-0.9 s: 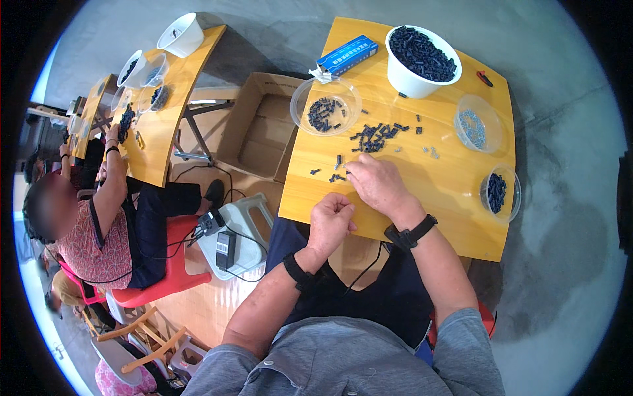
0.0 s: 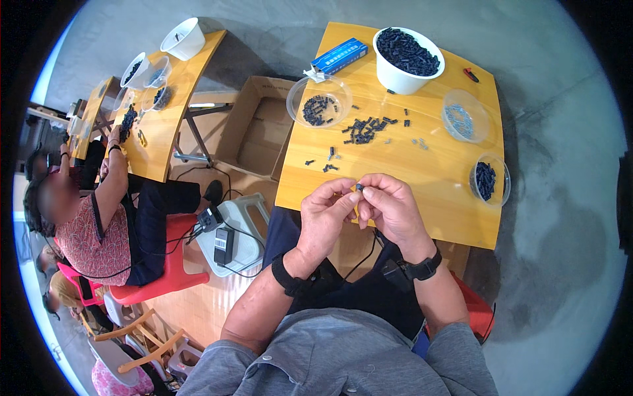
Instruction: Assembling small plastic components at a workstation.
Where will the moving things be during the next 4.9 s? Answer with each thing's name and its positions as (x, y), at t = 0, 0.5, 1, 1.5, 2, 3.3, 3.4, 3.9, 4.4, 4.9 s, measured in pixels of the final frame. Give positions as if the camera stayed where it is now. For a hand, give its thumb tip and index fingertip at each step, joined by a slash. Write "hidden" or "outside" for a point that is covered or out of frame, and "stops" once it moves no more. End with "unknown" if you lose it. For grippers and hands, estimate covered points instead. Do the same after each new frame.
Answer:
small black plastic part: (359, 187) (356, 199) (353, 208) (353, 204) (363, 199) (374, 216) (374, 216) (372, 215) (371, 215) (368, 210)
tiny grey insert: (388, 142) (388, 142) hidden hidden hidden (378, 217) (378, 218) hidden hidden hidden
left hand: (355, 196)/(355, 183) (359, 210)/(358, 208) (353, 214)/(356, 210) (354, 207)/(357, 205) (362, 205)/(365, 200) unknown
right hand: (369, 189)/(359, 187) (367, 211)/(362, 212) (394, 150)/(392, 145) (393, 143)/(393, 140) (406, 152)/(403, 152) (386, 219)/(385, 218) (386, 220)/(385, 217) (381, 225)/(379, 220) (376, 147)/(374, 139) (376, 149)/(377, 146)

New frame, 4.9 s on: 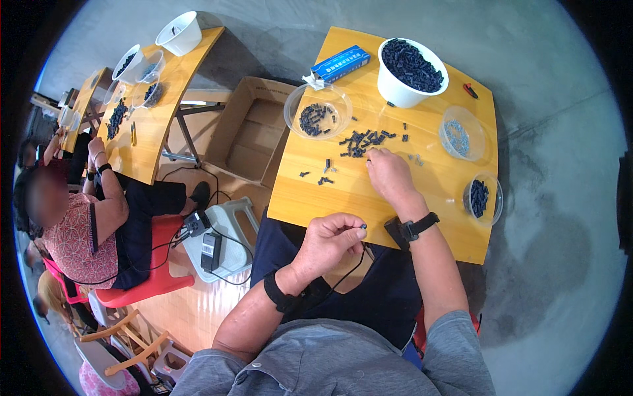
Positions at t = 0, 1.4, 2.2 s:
right hand: (371, 162)/(373, 160) (376, 178)/(379, 174) (377, 147)/(381, 147)

